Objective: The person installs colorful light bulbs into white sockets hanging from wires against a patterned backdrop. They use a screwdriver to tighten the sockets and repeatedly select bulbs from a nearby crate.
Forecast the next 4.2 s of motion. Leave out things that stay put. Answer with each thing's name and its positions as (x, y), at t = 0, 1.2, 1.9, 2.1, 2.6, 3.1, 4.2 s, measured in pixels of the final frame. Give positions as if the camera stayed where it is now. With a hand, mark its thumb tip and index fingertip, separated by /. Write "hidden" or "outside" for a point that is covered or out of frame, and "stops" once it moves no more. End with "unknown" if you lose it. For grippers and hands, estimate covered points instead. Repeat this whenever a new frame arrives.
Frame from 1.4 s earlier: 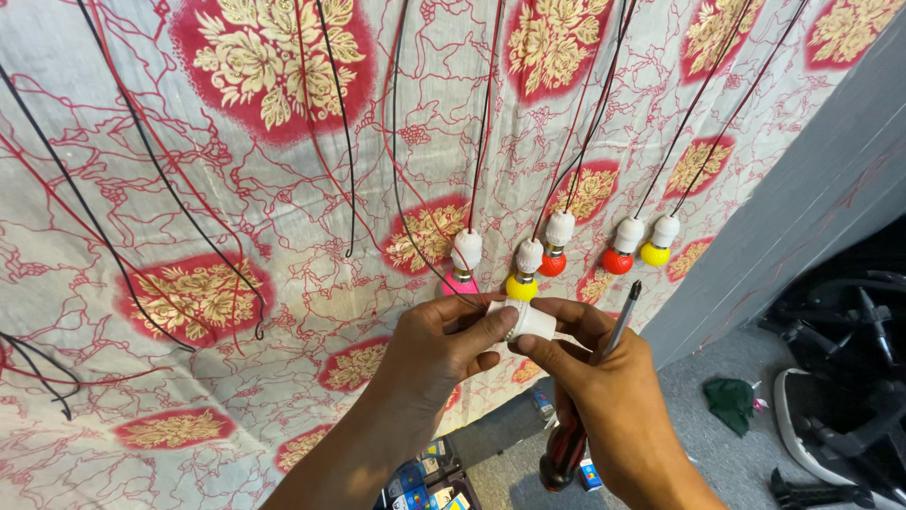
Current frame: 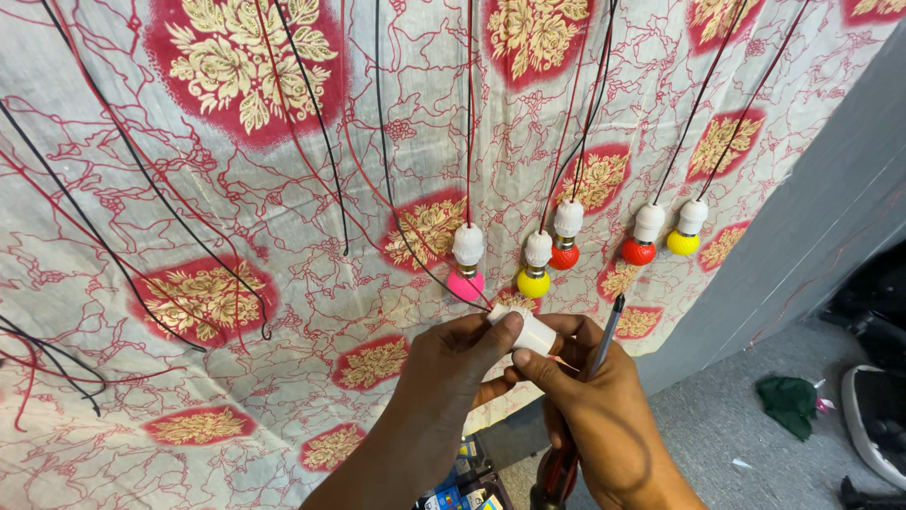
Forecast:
red and black screwdriver: (573, 418) (536, 451) outside outside outside outside outside
white bulb socket: (525, 330) (448, 361) (429, 333) (439, 313) (420, 318) stops
left hand: (512, 320)/(524, 337) (480, 331)/(502, 350) (465, 335)/(459, 324) (454, 335)/(447, 315) (577, 481)/(588, 490) (639, 489)/(640, 498) outside
right hand: (515, 348)/(531, 326) (502, 340)/(500, 365) (499, 425)/(495, 425) (519, 429)/(508, 436) (546, 507)/outside outside outside

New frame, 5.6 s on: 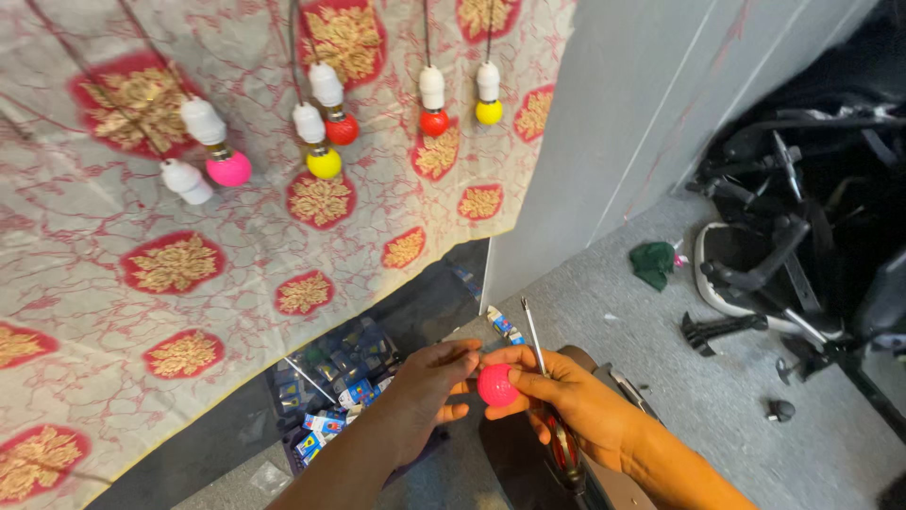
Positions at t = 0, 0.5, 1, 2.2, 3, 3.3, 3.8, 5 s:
red and black screwdriver: (549, 411) (502, 362) (442, 286) (378, 309) (342, 282) (338, 274) (347, 275) (346, 280)
white bulb socket: (185, 181) (185, 181) (185, 181) (199, 174) (195, 171) (176, 159) (162, 150) (146, 153)
pink textured light bulb: (497, 384) (393, 315) (330, 258) (296, 256) (246, 232) (239, 223) (252, 219) (244, 226)
left hand: (473, 358)/(483, 351) (378, 280)/(397, 292) (314, 242)/(337, 234) (272, 185)/(249, 145) (265, 183)/(268, 150) (254, 171)/(267, 135) (261, 168)/(287, 160) (272, 173)/(298, 153)
right hand: (511, 370)/(490, 363) (454, 329)/(449, 320) (404, 249)/(391, 253) (338, 252)/(350, 263) (309, 229)/(314, 214) (309, 216)/(313, 203) (327, 206)/(327, 197) (297, 224)/(323, 215)

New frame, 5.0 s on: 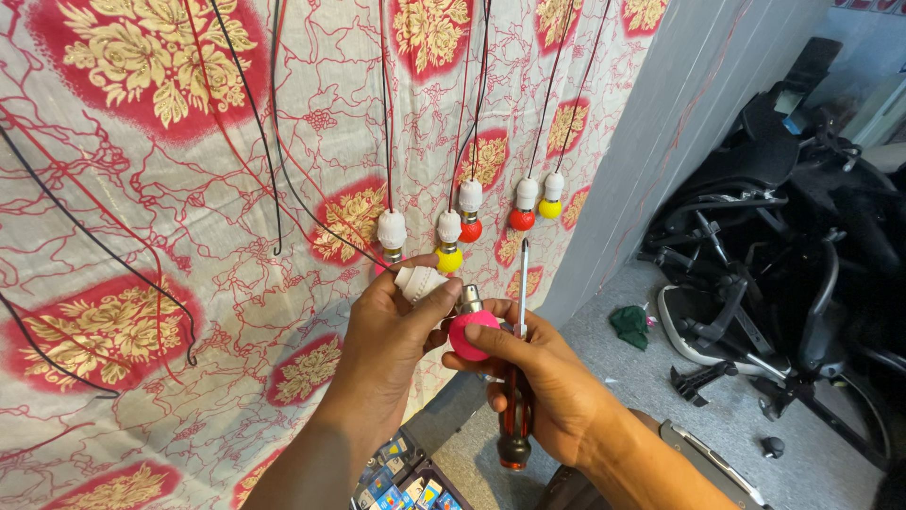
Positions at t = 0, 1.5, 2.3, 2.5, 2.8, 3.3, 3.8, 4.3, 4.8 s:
red and black screwdriver: (518, 368) (514, 362) (519, 336) (519, 334) (520, 325) (512, 316) (503, 312) (496, 339) (497, 362)
white bulb socket: (422, 283) (430, 286) (456, 265) (459, 262) (460, 261) (463, 275) (458, 281) (448, 288) (438, 295)
pink textured light bulb: (474, 331) (480, 351) (486, 317) (483, 320) (488, 310) (482, 307) (469, 311) (458, 316) (464, 341)
left hand: (451, 285)/(445, 266) (416, 264)/(440, 253) (444, 257)/(448, 257) (447, 252)/(454, 253) (445, 252)/(450, 252) (442, 264)/(451, 263) (436, 274)/(447, 270) (430, 278)/(442, 275) (432, 288)/(444, 288)
right hand: (475, 326)/(470, 315) (481, 313)/(456, 330) (497, 277)/(468, 286) (487, 277)/(464, 286) (505, 265)/(490, 275) (494, 269)/(488, 270) (479, 261)/(477, 270) (465, 283)/(445, 283) (470, 282)/(443, 310)

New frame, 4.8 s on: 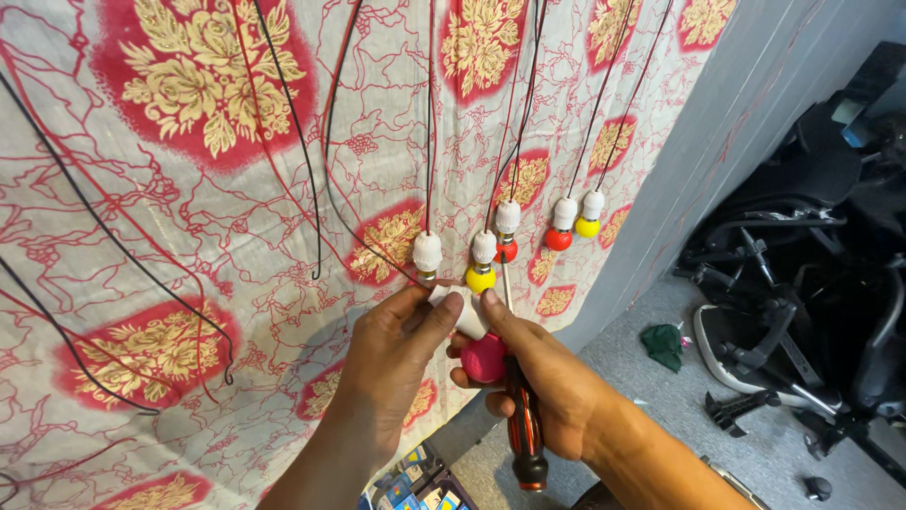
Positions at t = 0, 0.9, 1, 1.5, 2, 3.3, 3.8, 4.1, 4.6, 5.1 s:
red and black screwdriver: (518, 382) (506, 411) (505, 409) (502, 407) (507, 414) (510, 409) (498, 407) (507, 397) (512, 396) (516, 398)
pink textured light bulb: (484, 357) (472, 374) (473, 374) (473, 373) (470, 372) (473, 373) (465, 372) (488, 353) stops
left hand: (454, 302)/(467, 301) (449, 300)/(477, 301) (448, 301)/(475, 300) (441, 299)/(469, 292) (436, 299)/(474, 301) (445, 302)/(482, 301) (443, 299)/(469, 297) (461, 307)/(476, 300) (460, 322)/(467, 298) (453, 310)/(458, 306)
right hand: (495, 297)/(464, 323) (487, 316)/(453, 347) (484, 318)/(454, 348) (469, 324)/(454, 349) (474, 315)/(449, 345) (477, 315)/(457, 349) (460, 322)/(441, 348) (442, 338)/(447, 345) (446, 341)/(455, 344) (445, 348)/(458, 324)

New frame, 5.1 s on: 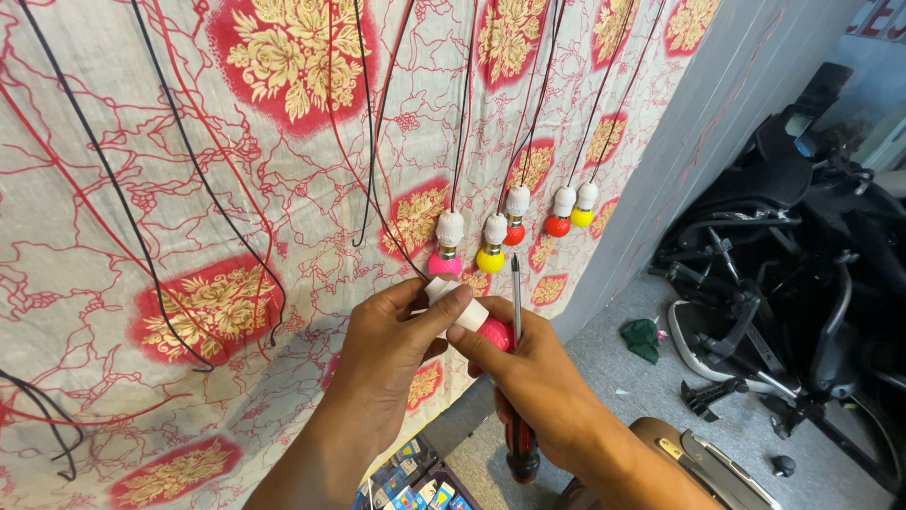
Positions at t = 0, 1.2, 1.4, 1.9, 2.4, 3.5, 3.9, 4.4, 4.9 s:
red and black screwdriver: (520, 380) (522, 394) (515, 394) (500, 331) (498, 288) (504, 335) (511, 331) (517, 335) (516, 344)
white bulb socket: (457, 305) (448, 306) (450, 309) (436, 284) (411, 259) (441, 275) (453, 279) (461, 283) (457, 287)
pink textured light bulb: (494, 336) (490, 361) (486, 365) (491, 302) (473, 285) (473, 348) (480, 340) (487, 338) (484, 349)
left hand: (461, 297)/(463, 295) (444, 295)/(452, 288) (448, 298)/(453, 293) (430, 268)/(447, 277) (407, 246)/(414, 252) (453, 274)/(454, 274) (453, 275)/(457, 281) (442, 270)/(450, 281) (412, 269)/(429, 283)
right hand: (454, 333)/(461, 313) (488, 320)/(474, 306) (484, 325)/(477, 323) (520, 269)/(486, 283) (522, 246)/(487, 253) (465, 271)/(441, 295) (481, 269)/(456, 284) (472, 288)/(455, 275) (472, 297)/(458, 280)

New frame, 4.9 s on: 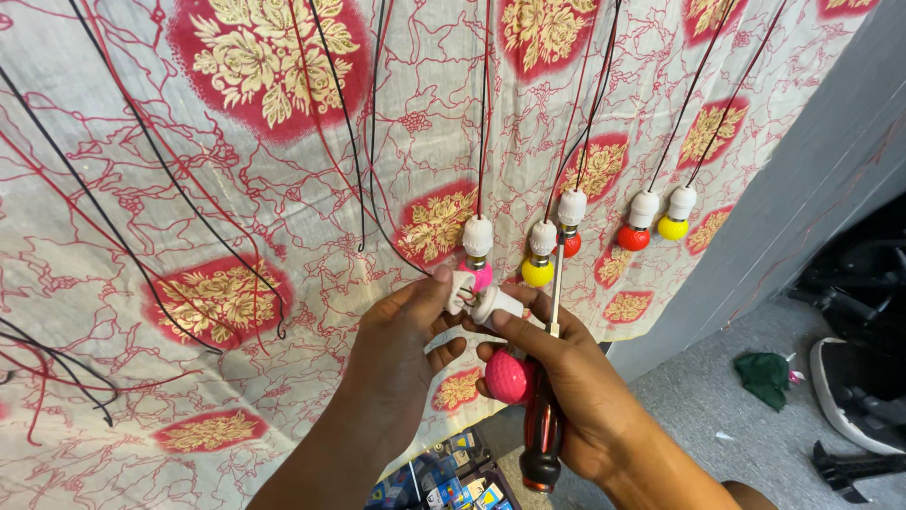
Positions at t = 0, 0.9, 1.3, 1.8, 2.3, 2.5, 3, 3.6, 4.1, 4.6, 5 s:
left hand: (439, 274)/(460, 291) (452, 276)/(470, 258) (480, 299)/(479, 268) (468, 292)/(455, 275) (469, 287)/(452, 261) (476, 291)/(459, 263) (479, 301)/(460, 259) (486, 300)/(476, 258) (474, 302)/(478, 264) (491, 306)/(480, 267) (499, 313)/(491, 275)
right hand: (500, 315)/(494, 291) (549, 292)/(509, 305) (545, 291)/(507, 310) (533, 290)/(497, 307) (533, 298)/(493, 309) (534, 296)/(495, 310) (533, 297)/(494, 315) (533, 302)/(494, 319) (542, 297)/(505, 307) stops

